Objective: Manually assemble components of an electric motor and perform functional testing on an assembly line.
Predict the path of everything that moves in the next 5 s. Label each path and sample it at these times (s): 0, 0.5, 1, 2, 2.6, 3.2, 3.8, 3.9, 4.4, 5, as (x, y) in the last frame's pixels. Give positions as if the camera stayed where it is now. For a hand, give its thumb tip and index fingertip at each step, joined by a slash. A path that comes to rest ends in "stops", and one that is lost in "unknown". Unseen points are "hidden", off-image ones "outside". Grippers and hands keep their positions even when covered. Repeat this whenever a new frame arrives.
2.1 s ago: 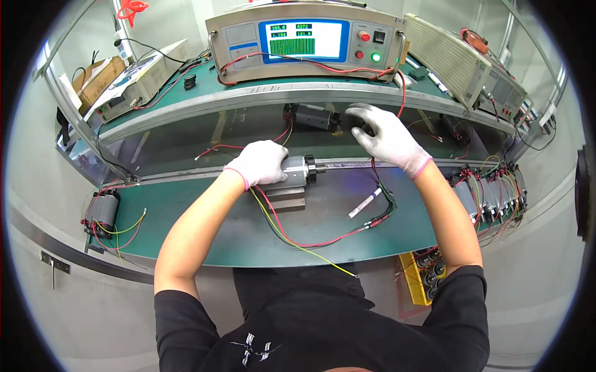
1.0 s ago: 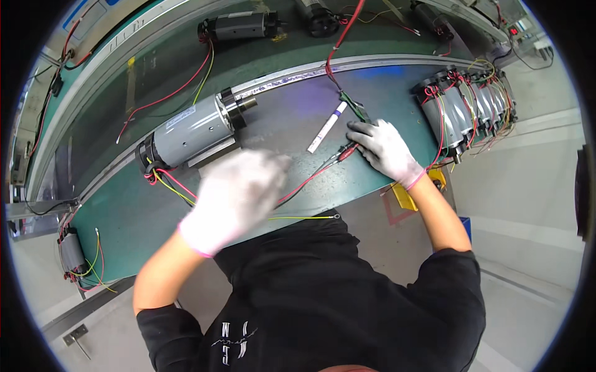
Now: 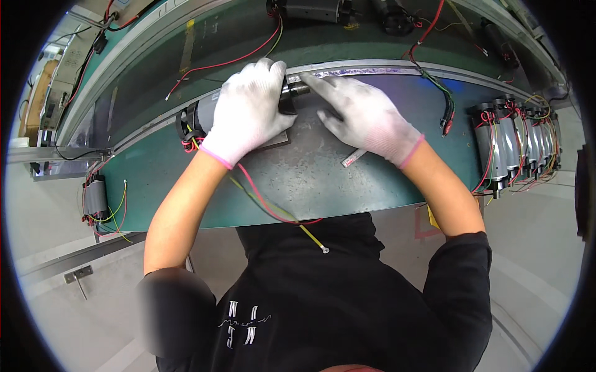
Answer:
grey cylindrical motor with wires: (233, 108) (232, 109) (106, 190) (75, 38) (77, 57) stops
grey cylindrical motor with wires: (311, 8) (311, 8) (311, 8) (311, 8) (311, 8) (311, 8) (311, 8) (311, 8) (311, 8) (341, 18)
left hand: (287, 109)/(277, 75) (276, 107)/(263, 78) (91, 194)/(76, 171) unknown
right hand: (328, 110)/(311, 72) (392, 165)/(388, 145) (246, 249)/(225, 202) (120, 8)/outside (86, 78)/(109, 38) (236, 174)/(224, 154) (281, 172)/(277, 157) (286, 172)/(282, 156) (304, 153)/(299, 135) outside

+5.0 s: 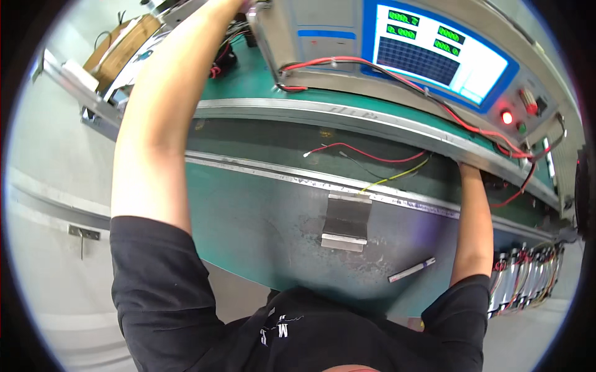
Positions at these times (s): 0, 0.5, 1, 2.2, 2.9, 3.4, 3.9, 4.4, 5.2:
grey cylindrical motor with wires: (450, 162) (449, 168) (450, 192) (320, 302) (346, 217) (347, 213) (348, 218) stops
test lead with red and black alligator clips: (471, 271) (471, 271) (471, 271) (471, 271) (471, 271) (471, 271) (471, 271) (462, 264) (414, 298)
left hand: (300, 0)/outside (266, 7)/(260, 4) (289, 289)/(305, 285) (242, 276)/(260, 261) (316, 233)/(304, 195) (311, 236)/(297, 199) (372, 325)/(377, 321) (415, 322)/(418, 320) (377, 282)/(383, 281)
right hand: (474, 134)/(468, 122) (436, 174)/(444, 142) (448, 192)/(444, 195) (367, 309)/(398, 272) (317, 258)/(310, 261) (318, 250)/(311, 250) (391, 338)/(389, 331) (470, 269)/(471, 255) (417, 306)/(421, 286)

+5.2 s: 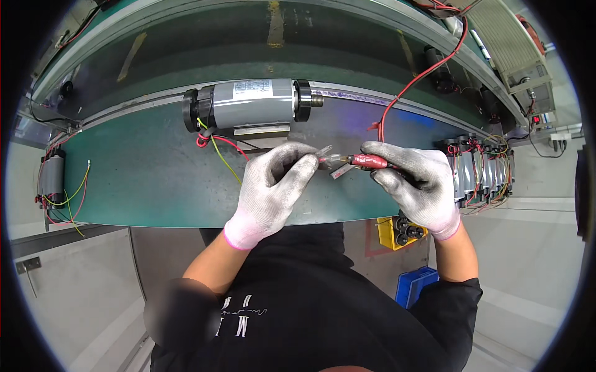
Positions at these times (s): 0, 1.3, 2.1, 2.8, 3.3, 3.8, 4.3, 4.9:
test lead with red and black alligator clips: (369, 162) (382, 170) (396, 119) stops
left hand: (311, 161)/(318, 161) (335, 188)/(335, 184) (277, 84)/(260, 92) (286, 80)/(265, 88) stops
right hand: (378, 173)/(371, 144) (384, 187)/(367, 169) (434, 30)/outside (335, 100)/(336, 90) (331, 129)/(325, 122) (328, 128)/(325, 119) (325, 134)/(320, 121) (326, 151)/(326, 139)

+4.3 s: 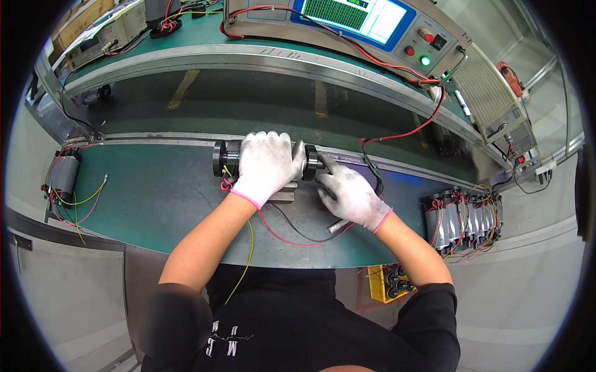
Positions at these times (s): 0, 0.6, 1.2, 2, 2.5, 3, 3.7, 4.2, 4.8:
grey cylindrical motor with wires: (267, 160) (266, 163) (262, 163) (261, 160) (255, 159) (258, 161) (260, 172) stops
white marker pen with purple band: (340, 225) (340, 225) (340, 225) (340, 225) (340, 225) (340, 225) (345, 226) (210, 155) (216, 160)
test lead with red and black alligator clips: (379, 188) (379, 188) (379, 188) (371, 206) (393, 197) (407, 180) stops
left hand: (299, 146)/(279, 152) (298, 146)/(278, 152) (297, 144)/(279, 149) (300, 152)/(296, 148) (301, 280)/(311, 264) (295, 180)/(299, 149) (279, 226)/(286, 200) (207, 241)/(210, 232) (210, 248)/(213, 242)
right hand: (325, 192)/(322, 180) (325, 206)/(326, 196) (381, 85)/(401, 53) (379, 214)/(371, 195) (401, 201)/(392, 186) (335, 191)/(334, 177) (325, 202)/(316, 211) (201, 177)/(208, 170) (211, 179)/(219, 170)

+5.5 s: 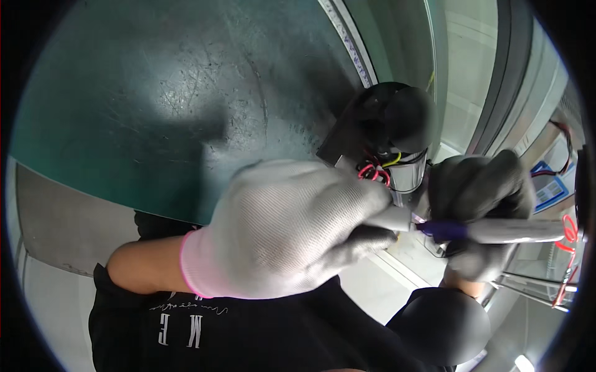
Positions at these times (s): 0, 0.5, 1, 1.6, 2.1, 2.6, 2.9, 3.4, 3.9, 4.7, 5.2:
grey cylindrical motor with wires: (396, 135) (396, 135) (407, 141) (387, 118) (346, 76) outside outside outside stops
grey cylindrical motor with wires: hidden hidden hidden hidden hidden hidden hidden hidden hidden (167, 17) (241, 205)
white marker pen with purple band: (484, 230) (405, 271) (348, 213) (351, 212) (357, 214) (354, 210) (338, 216) (359, 206) (354, 206) (380, 217) (380, 217)
left hand: (383, 242)/(378, 192) (389, 275)/(411, 258) (400, 167)/(432, 151) (388, 157)/(422, 134) (499, 32)/(460, 62) unknown
right hand: (373, 212)/(398, 168) (412, 292)/(419, 275) (361, 212)/(366, 204) (358, 209)/(363, 200) (361, 207)/(364, 198) (358, 204)/(364, 197) (342, 214)/(350, 208) (352, 207)/(370, 199) (347, 208)/(365, 199) (251, 7)/(273, 24) (305, 237)/(377, 155)

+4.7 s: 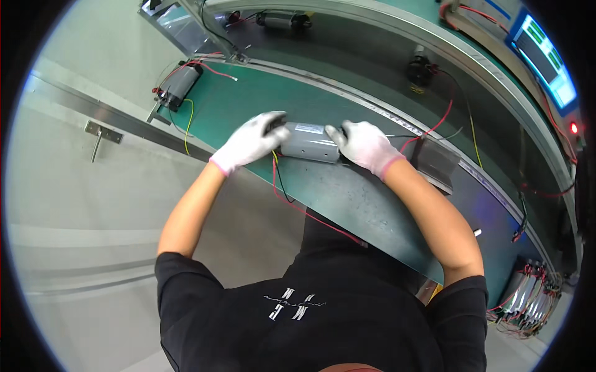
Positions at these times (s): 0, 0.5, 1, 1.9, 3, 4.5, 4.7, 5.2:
grey cylindrical motor with wires: (309, 142) (323, 176) (376, 368) (435, 155) stops
test lead with red and black alligator clips: (519, 233) (519, 233) (519, 233) (519, 233) (519, 233) (496, 239) (490, 248) (480, 257)
left hand: (290, 144)/(286, 124) (256, 160)/(276, 138) outside/(303, 364) (390, 172)/(389, 119) (352, 156)/(365, 118) (461, 234)/(462, 234) (456, 234)/(458, 234) (458, 250)/(459, 245)
right hand: (329, 134)/(349, 137) (355, 201)/(373, 159) (444, 363)/(464, 354) (383, 192)/(377, 182) (389, 179)/(380, 178) (498, 251)/(497, 238) (492, 257)/(491, 245) (488, 268)/(488, 254)

